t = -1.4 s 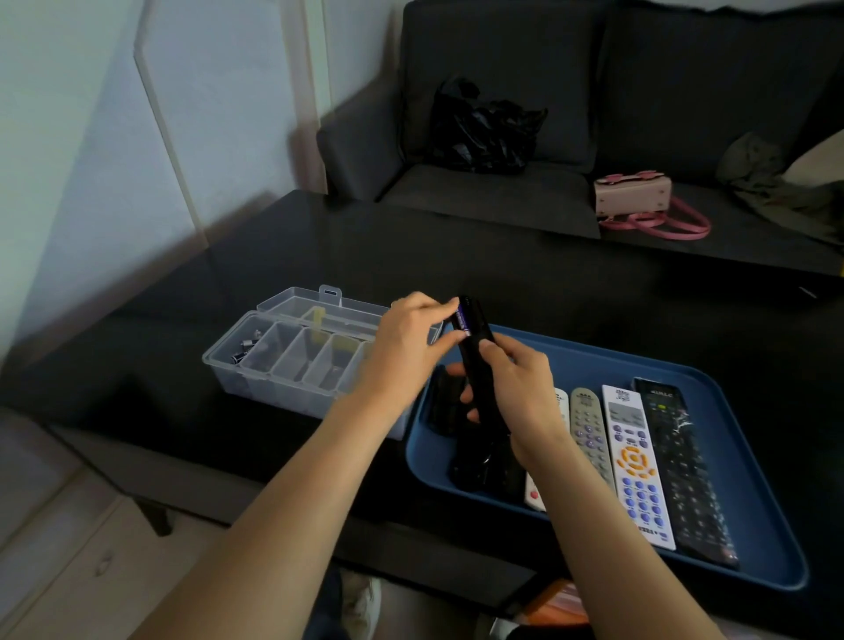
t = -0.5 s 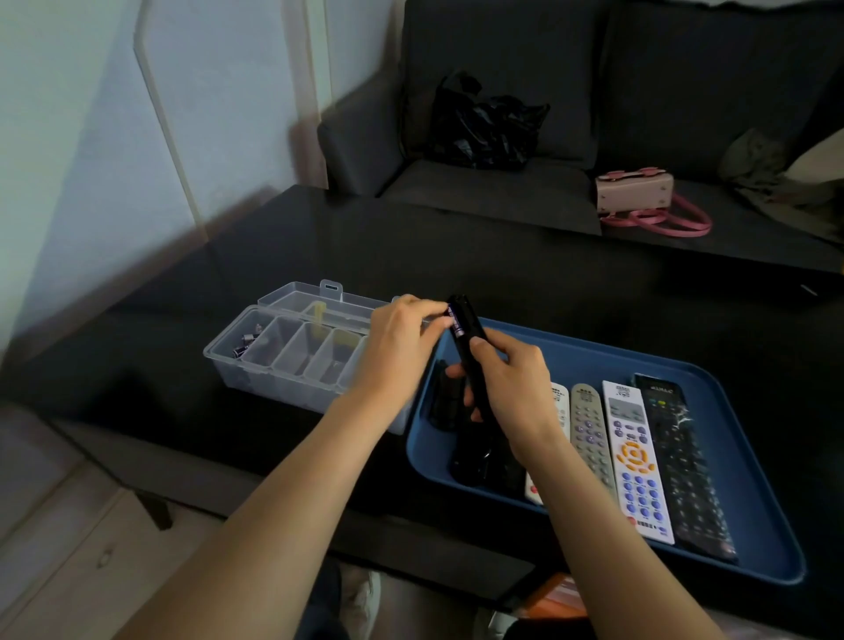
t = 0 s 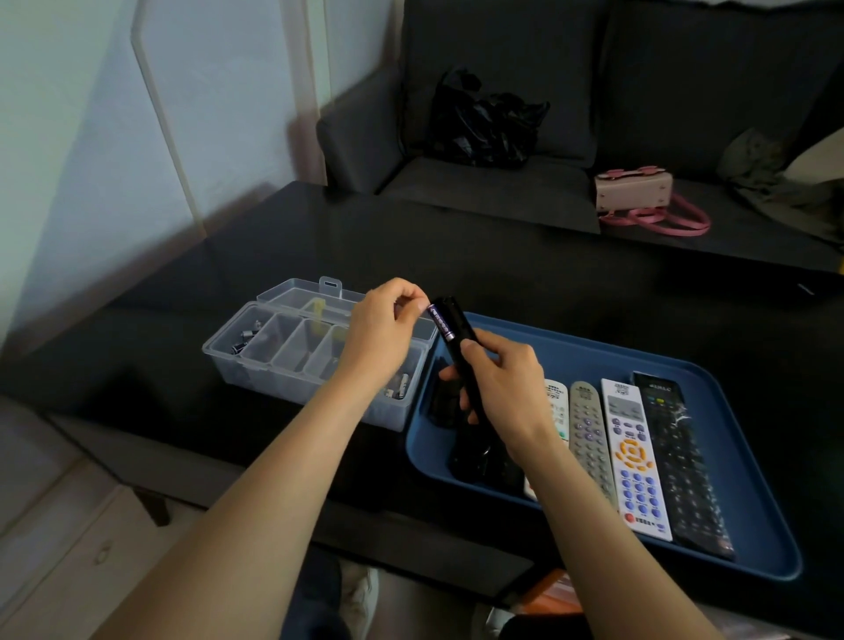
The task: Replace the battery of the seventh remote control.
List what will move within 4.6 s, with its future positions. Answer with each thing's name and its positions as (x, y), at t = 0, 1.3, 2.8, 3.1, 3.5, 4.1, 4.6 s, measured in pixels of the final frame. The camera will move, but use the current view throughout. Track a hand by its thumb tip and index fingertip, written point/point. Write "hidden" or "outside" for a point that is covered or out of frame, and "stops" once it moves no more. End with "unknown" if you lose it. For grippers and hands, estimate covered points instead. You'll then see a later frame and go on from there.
slim black remote control: (464, 362) (312, 332) (454, 353) (443, 351) stops
purple battery: (440, 322) hidden (239, 335) stops
left hand: (422, 296)/(426, 301) (249, 302)/(264, 310) (394, 371)/(393, 380) (396, 376)/(393, 382) (401, 370)/(398, 382) (392, 399)/(392, 393) (395, 375)/(391, 369)
right hand: (464, 337)/(452, 336) (310, 306)/(293, 306) (458, 328)/(439, 332) (448, 326)/(430, 328) (445, 330)/(430, 332) (430, 341)/(431, 339) (428, 339)/(431, 335)

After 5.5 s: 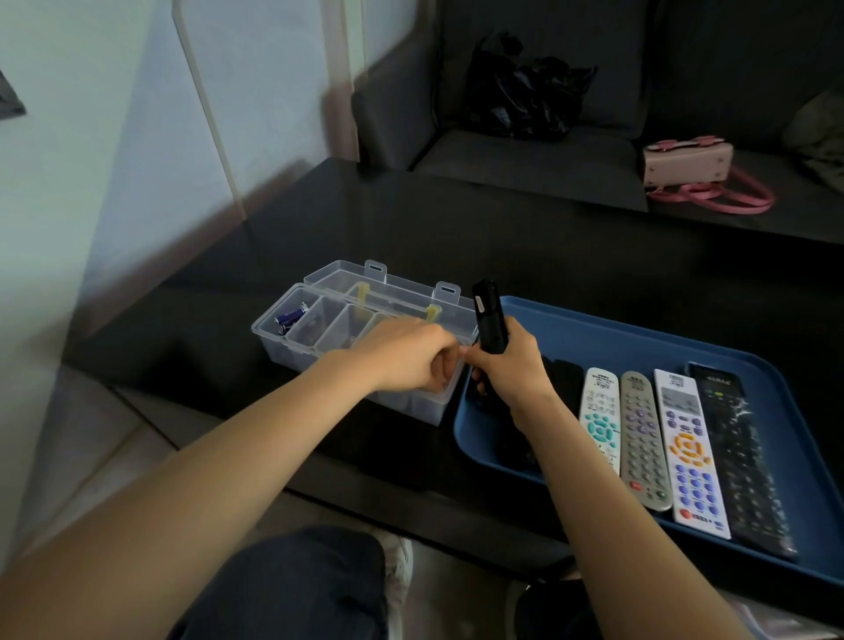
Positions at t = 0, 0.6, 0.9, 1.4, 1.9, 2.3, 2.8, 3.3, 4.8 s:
silver battery: hidden hidden hidden hidden hidden (440, 387) (469, 293) (487, 292) (483, 303)
left hand: (441, 373)/(454, 372) (445, 319)/(437, 330) (435, 345)/(432, 348) (422, 333)/(453, 343) (441, 368)/(448, 368) (442, 381)/(448, 384) (466, 270)/(473, 262) (486, 267)/(485, 263) (486, 277)/(492, 288)
right hand: (459, 345)/(475, 332) (458, 345)/(474, 332) (457, 346)/(471, 338) (457, 344)/(472, 337) (457, 345)/(470, 336) (458, 345)/(473, 340) (501, 323)/(476, 336) (511, 314)/(487, 320) (506, 313)/(487, 323)

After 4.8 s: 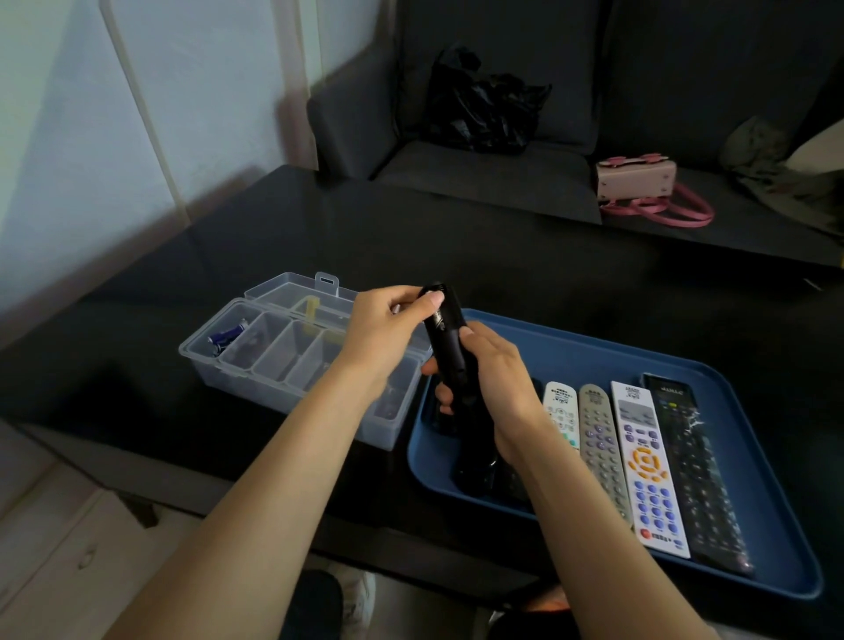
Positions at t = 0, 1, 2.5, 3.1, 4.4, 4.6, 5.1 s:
slim black remote control: (454, 351) (468, 359) (473, 360) (518, 384) (555, 386) (568, 378) (542, 394)
black battery cover: hidden hidden hidden (458, 403) (517, 382) (521, 366) (487, 328)
silver battery: (437, 318) (454, 318) (449, 307) (502, 330) (543, 333) (572, 322) (528, 341)
silver and purple battery: hidden (432, 316) (461, 306) (513, 331) (554, 334) (584, 327) (538, 342)
left hand: (439, 291)/(446, 302) (437, 278)/(446, 285) (475, 321)/(448, 277) (471, 323)/(467, 306) (520, 346)/(529, 298) (505, 318)/(475, 269) (494, 317)/(473, 316)
right hand: (460, 329)/(440, 340) (472, 328)/(449, 335) (478, 329)/(451, 343) (523, 346)/(499, 354) (521, 361)/(528, 357) (534, 350)/(547, 349) (552, 343)/(514, 366)

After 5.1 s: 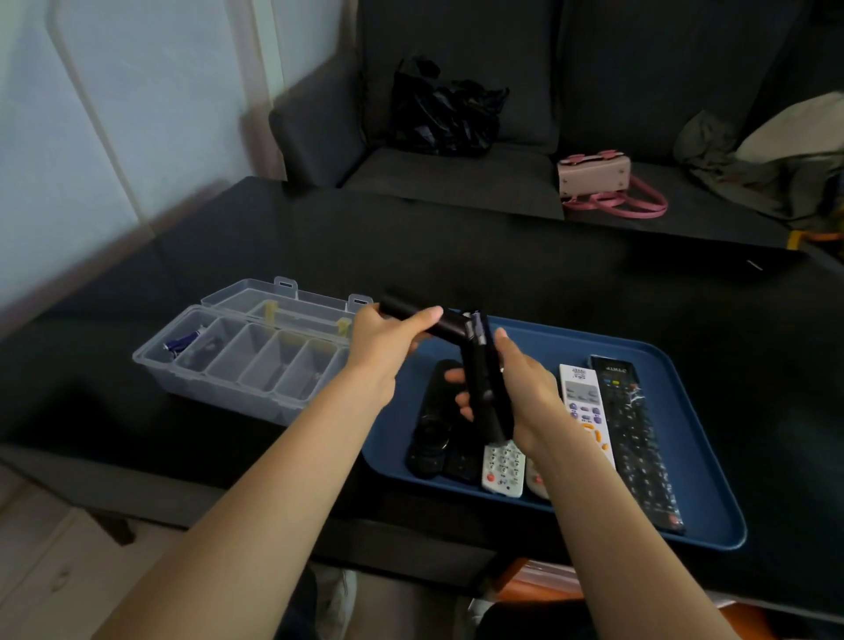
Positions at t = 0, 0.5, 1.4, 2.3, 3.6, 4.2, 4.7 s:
slim black remote control: (485, 377) (469, 399) (461, 384) (454, 373) (447, 360) (448, 360) (443, 365)
black battery cover: (422, 317) (421, 329) (431, 345) (430, 341) (414, 324) (426, 329) (430, 334)
left hand: (436, 308)/(417, 309) (435, 321)/(416, 284) (438, 340)/(429, 300) (435, 347)/(429, 299) (427, 321)/(409, 281) (441, 330)/(427, 288) (448, 332)/(427, 286)
right hand: (492, 329)/(458, 352) (474, 330)/(436, 374) (482, 317)/(438, 366) (474, 327)/(435, 353) (471, 321)/(426, 335) (472, 319)/(429, 332) (474, 318)/(433, 333)

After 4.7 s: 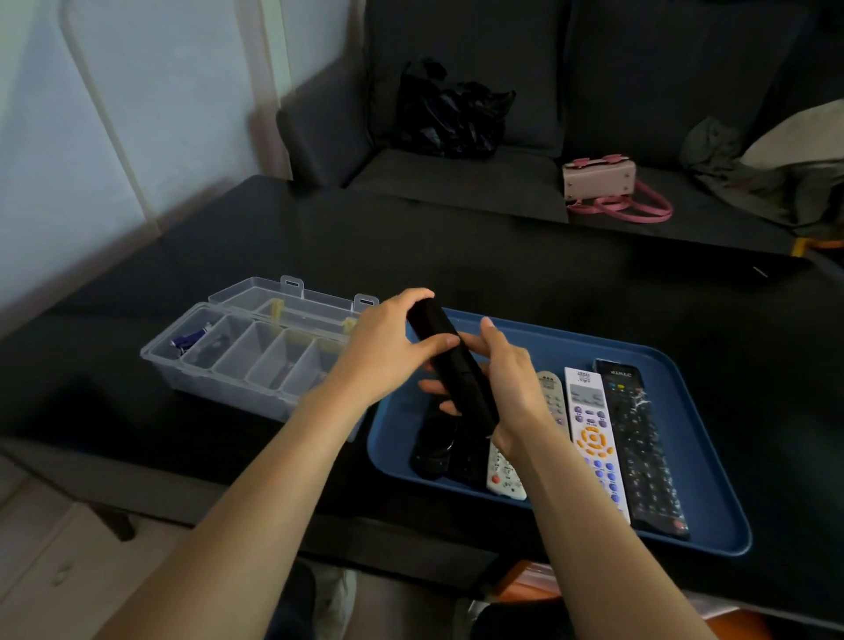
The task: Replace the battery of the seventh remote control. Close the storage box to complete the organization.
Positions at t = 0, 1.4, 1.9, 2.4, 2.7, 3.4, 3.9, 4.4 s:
slim black remote control: (455, 367) (416, 376) (377, 400) (358, 411) stops
left hand: (455, 334)/(435, 287) (413, 325)/(422, 295) (348, 422)/(383, 337) (363, 420)/(379, 329) (345, 346)/(347, 308) (262, 300)/(274, 253) (242, 412)/(273, 337) (244, 416)/(277, 342)
right hand: (481, 320)/(440, 334) (415, 351)/(422, 324) (388, 385)/(412, 377) (384, 396)/(409, 386) (380, 326)/(380, 336) (339, 324)/(329, 282) (324, 395)/(315, 339) (335, 421)/(328, 343)

